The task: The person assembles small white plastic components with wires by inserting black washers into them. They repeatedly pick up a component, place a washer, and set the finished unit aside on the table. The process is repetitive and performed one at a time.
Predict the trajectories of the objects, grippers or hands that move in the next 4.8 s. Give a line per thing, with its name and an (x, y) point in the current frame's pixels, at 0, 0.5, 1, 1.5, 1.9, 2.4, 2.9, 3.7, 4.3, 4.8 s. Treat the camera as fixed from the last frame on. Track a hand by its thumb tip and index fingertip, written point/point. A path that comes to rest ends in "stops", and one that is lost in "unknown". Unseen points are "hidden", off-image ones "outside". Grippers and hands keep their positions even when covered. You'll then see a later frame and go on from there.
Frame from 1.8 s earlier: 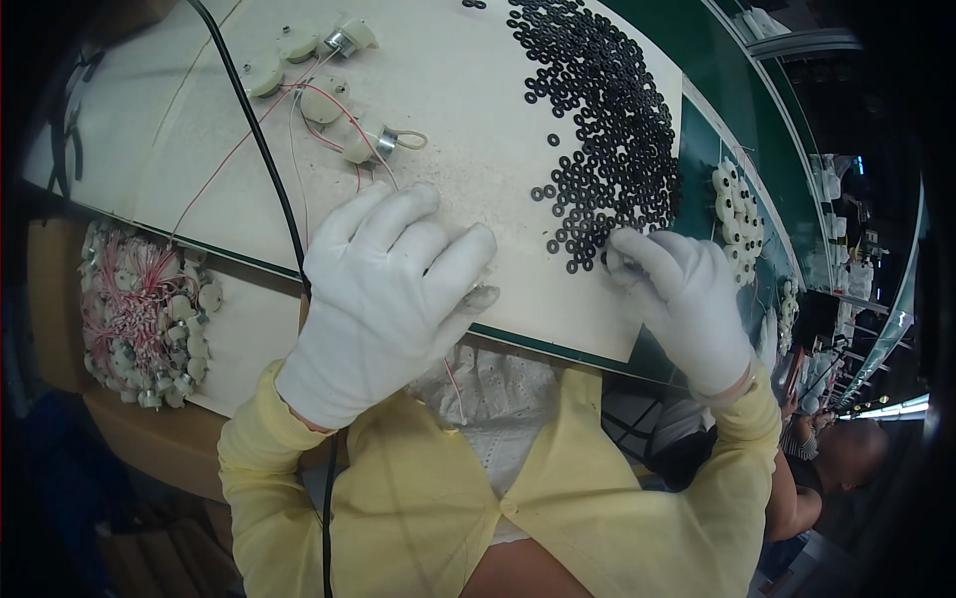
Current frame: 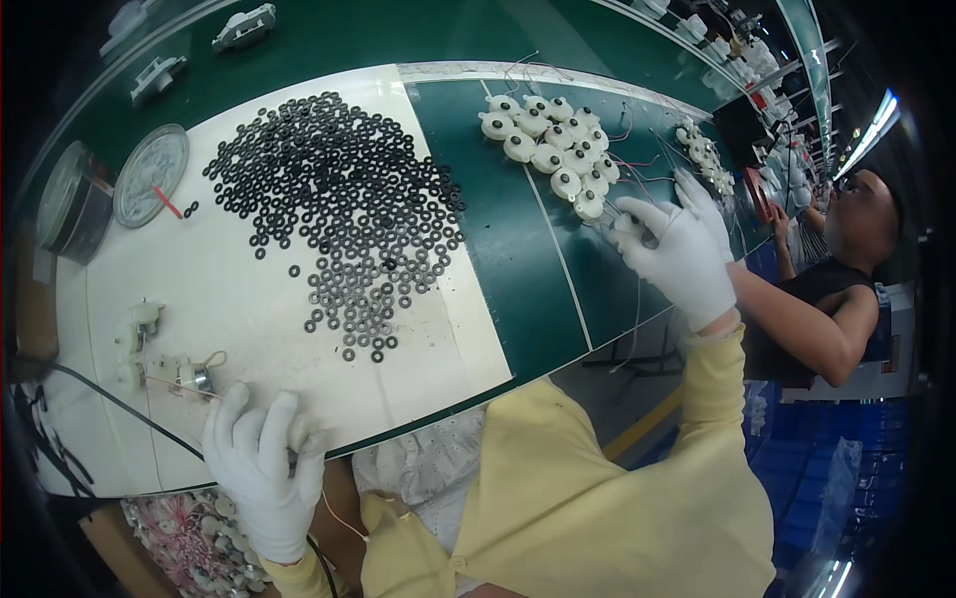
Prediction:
white plastic motor with wires: (300, 434) (296, 431) (292, 438) (281, 425) (349, 408) (497, 363) (644, 287) (496, 302) (467, 276) (432, 282)
left hand: (305, 433)/(285, 398) (298, 429)/(278, 396) (297, 435)/(274, 400) (299, 419)/(265, 394) (313, 407)/(273, 318) (184, 387)/(144, 321) (158, 338)/(125, 307) (258, 299)/(240, 288) (328, 405)/(318, 379) (352, 436)/(330, 395)
right hand: (616, 240)/(621, 206) (627, 219)/(628, 195) (614, 211)/(605, 200) (659, 241)/(637, 197) (331, 436)/(260, 394) (542, 427)/(446, 222) (658, 241)/(549, 179) (510, 312)/(495, 285) (476, 278)/(451, 252) (450, 287)/(410, 262)

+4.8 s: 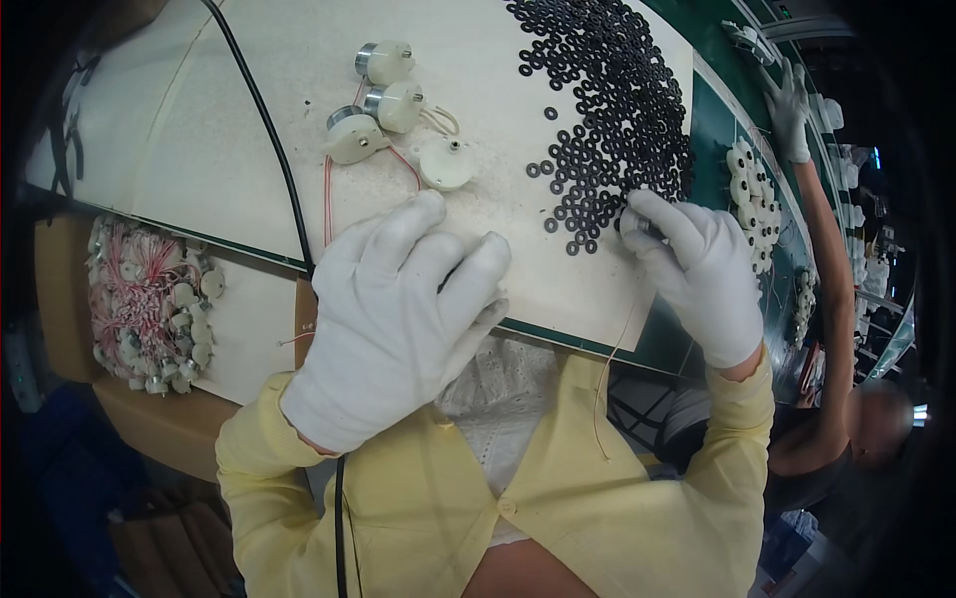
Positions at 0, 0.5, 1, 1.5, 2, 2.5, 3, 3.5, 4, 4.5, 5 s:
white plastic motor with wires: (633, 227) (640, 267) (635, 266) (682, 303) (775, 304) (759, 277) stops
white plastic motor with wires: hidden (497, 288) (483, 282) (463, 281) (443, 281) (442, 274) (413, 264) (588, 291) (692, 312) (664, 271) (683, 246)
white plastic motor with wires: (445, 163) (445, 163) (445, 163) (445, 163) (445, 163) (445, 163) (445, 163) (445, 163) (467, 166) (467, 198) (471, 216)
left hand: (463, 303)/(500, 249) (473, 303)/(503, 250) (471, 289)/(505, 240) (456, 282)/(492, 235) (451, 285)/(482, 236) (445, 279)/(475, 233) (417, 267)/(427, 194) (646, 398)/(677, 289) (438, 152)/(458, 111) (463, 204)/(487, 165) (459, 227)/(481, 172)
right hand: (640, 243)/(637, 198) (636, 286)/(649, 255) (658, 279)/(653, 246) (690, 340)/(711, 302) (760, 307)/(772, 282) (762, 293)/(765, 260) (759, 283)/(762, 263) (584, 360)/(632, 358) (680, 320)/(692, 240) (664, 278)/(673, 247) (684, 259)/(686, 226)

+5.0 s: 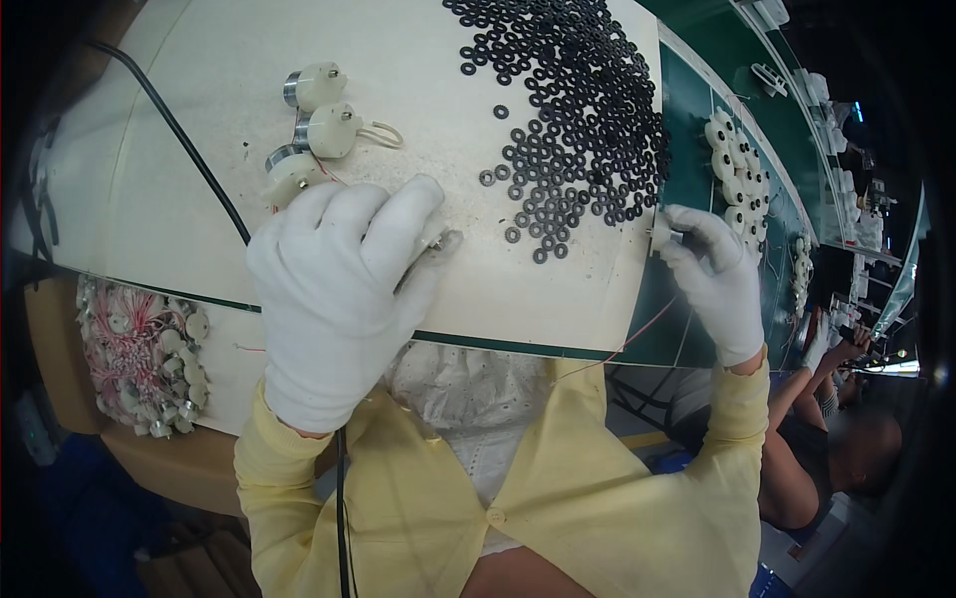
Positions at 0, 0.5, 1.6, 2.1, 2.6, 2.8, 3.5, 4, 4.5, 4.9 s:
white plastic motor with wires: (665, 233) (651, 222) (682, 273) (695, 289) (782, 226) (765, 218) hidden hidden hidden hidden
white plastic motor with wires: (429, 235) (431, 236) (407, 238) (391, 238) (382, 238) (376, 240) (565, 290) (668, 323) (665, 244) (661, 243)
left hand: (419, 246)/(429, 189) (425, 244)/(431, 193) (412, 237)/(420, 184) (403, 236)/(408, 184) (395, 233)/(399, 186) (389, 235)/(395, 187) (605, 443)/(627, 442) (364, 128)/(367, 54) (351, 156)/(376, 86) (359, 176)/(381, 97)
right hand: (668, 244)/(667, 210) (655, 224)/(658, 199) (695, 274)/(691, 256) (671, 291)/(694, 272) (773, 233)/(771, 210) (762, 230)/(759, 199) (728, 332)/(754, 262) (648, 370)/(636, 287) (671, 245)/(664, 218) (662, 250)/(665, 223)

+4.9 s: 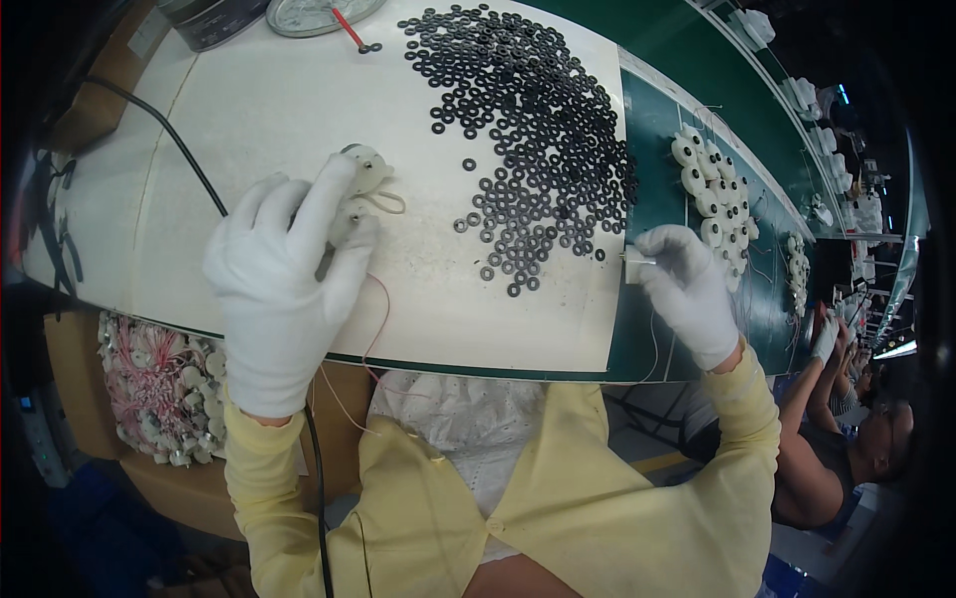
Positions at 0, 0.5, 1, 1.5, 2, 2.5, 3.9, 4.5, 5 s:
white plastic motor with wires: (638, 265) (633, 260) (611, 245) (621, 263) (614, 268) (630, 289) hidden (749, 195) (739, 198)
white plastic motor with wires: hidden (354, 245) (352, 243) (352, 241) (348, 240) (338, 233) (329, 237) (289, 221) (317, 216)
left hand: (352, 231)/(362, 164) (360, 245)/(363, 193) (359, 247)/(363, 193) (366, 244)/(362, 199) (358, 243)/(358, 198) (353, 237)/(354, 194) (339, 238)/(348, 189) (302, 212)/(285, 150) (328, 210)/(317, 140)
right hand: (639, 270)/(640, 245) (626, 275)/(635, 243) (622, 267)/(618, 234) (631, 277)/(630, 254) (635, 281)/(633, 273) (628, 288)/(626, 272) (753, 287)/(760, 262) (751, 208)/(733, 179) (743, 201)/(730, 168)

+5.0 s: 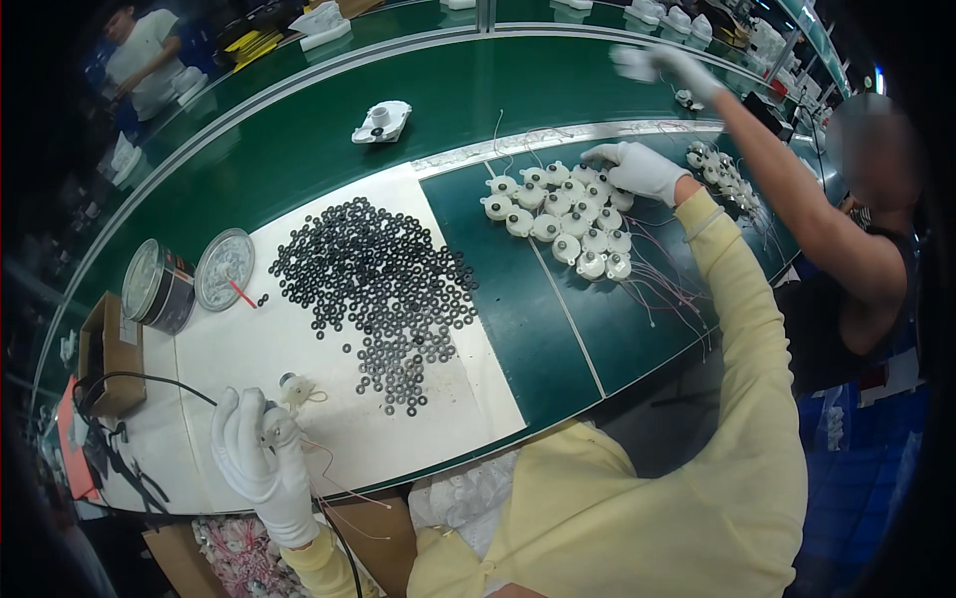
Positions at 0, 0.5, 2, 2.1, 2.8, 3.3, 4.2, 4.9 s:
white plastic motor with wires: (278, 428) (404, 443) (465, 334) (467, 337) (540, 347) (533, 351) (650, 223) hidden
white plastic motor with wires: hidden (271, 465) (308, 436) (308, 435) (313, 436) (312, 435) (331, 449) (440, 405)
left hand: (280, 423)/(249, 396) (404, 435)/(368, 394) (328, 431)/(305, 413) (328, 431)/(305, 413) (329, 431)/(303, 409) (320, 433)/(299, 411) (335, 446)/(313, 421) (438, 481)/(436, 470)
right hand: (611, 173)/(583, 157) (406, 280)/(358, 363) (477, 345)/(453, 327) (481, 348)/(457, 331) (541, 331)/(532, 322) (523, 365)/(524, 329) (646, 229)/(645, 212) (476, 453)/(418, 507)

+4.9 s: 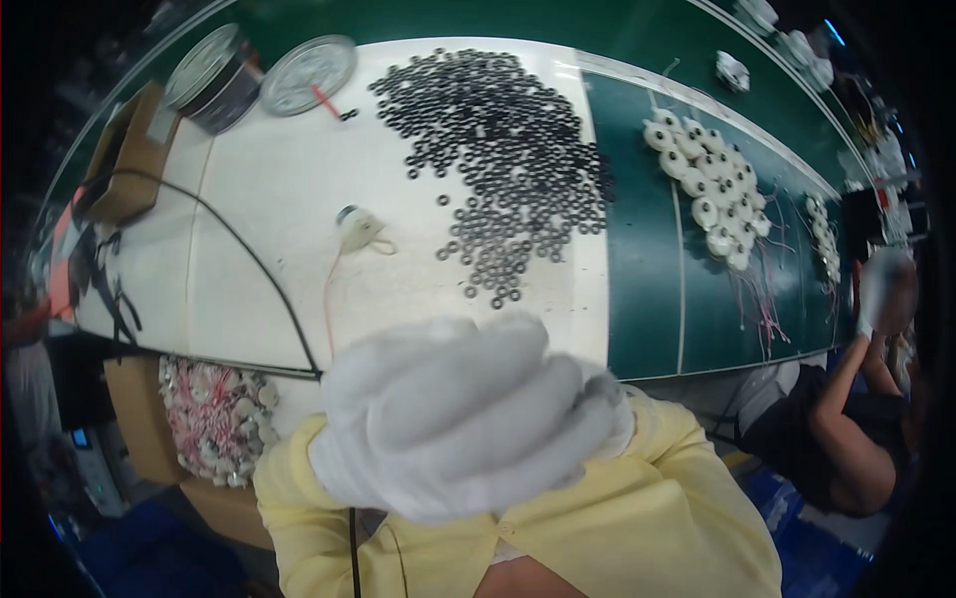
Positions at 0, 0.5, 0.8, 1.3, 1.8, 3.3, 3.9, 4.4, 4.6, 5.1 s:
white plastic motor with wires: (531, 308) (633, 303) (639, 288) (620, 278) (589, 247) (585, 262) (618, 304) (760, 276) (757, 246) hidden
white plastic motor with wires: (357, 227) (373, 255) (373, 279) (373, 280) (374, 282) (371, 281) (361, 283) (355, 289) (334, 288) hidden
left hand: (538, 403)/(556, 392) (372, 258)/(364, 232) (378, 278)/(368, 251) (382, 280)/(367, 255) (382, 283)/(367, 256) (381, 281)/(367, 255) (370, 284)/(359, 254) (356, 284)/(347, 246) (342, 293)/(309, 239) (479, 452)/(494, 411)
right hand: (604, 385)/(472, 423) (612, 301)/(631, 288) (607, 289)/(631, 279) (616, 276)/(614, 254) (601, 256)/(591, 227) (613, 272)/(590, 254) (655, 329)/(652, 294) (744, 280)/(756, 246) (751, 260)/(762, 230) (815, 324)/(795, 254)

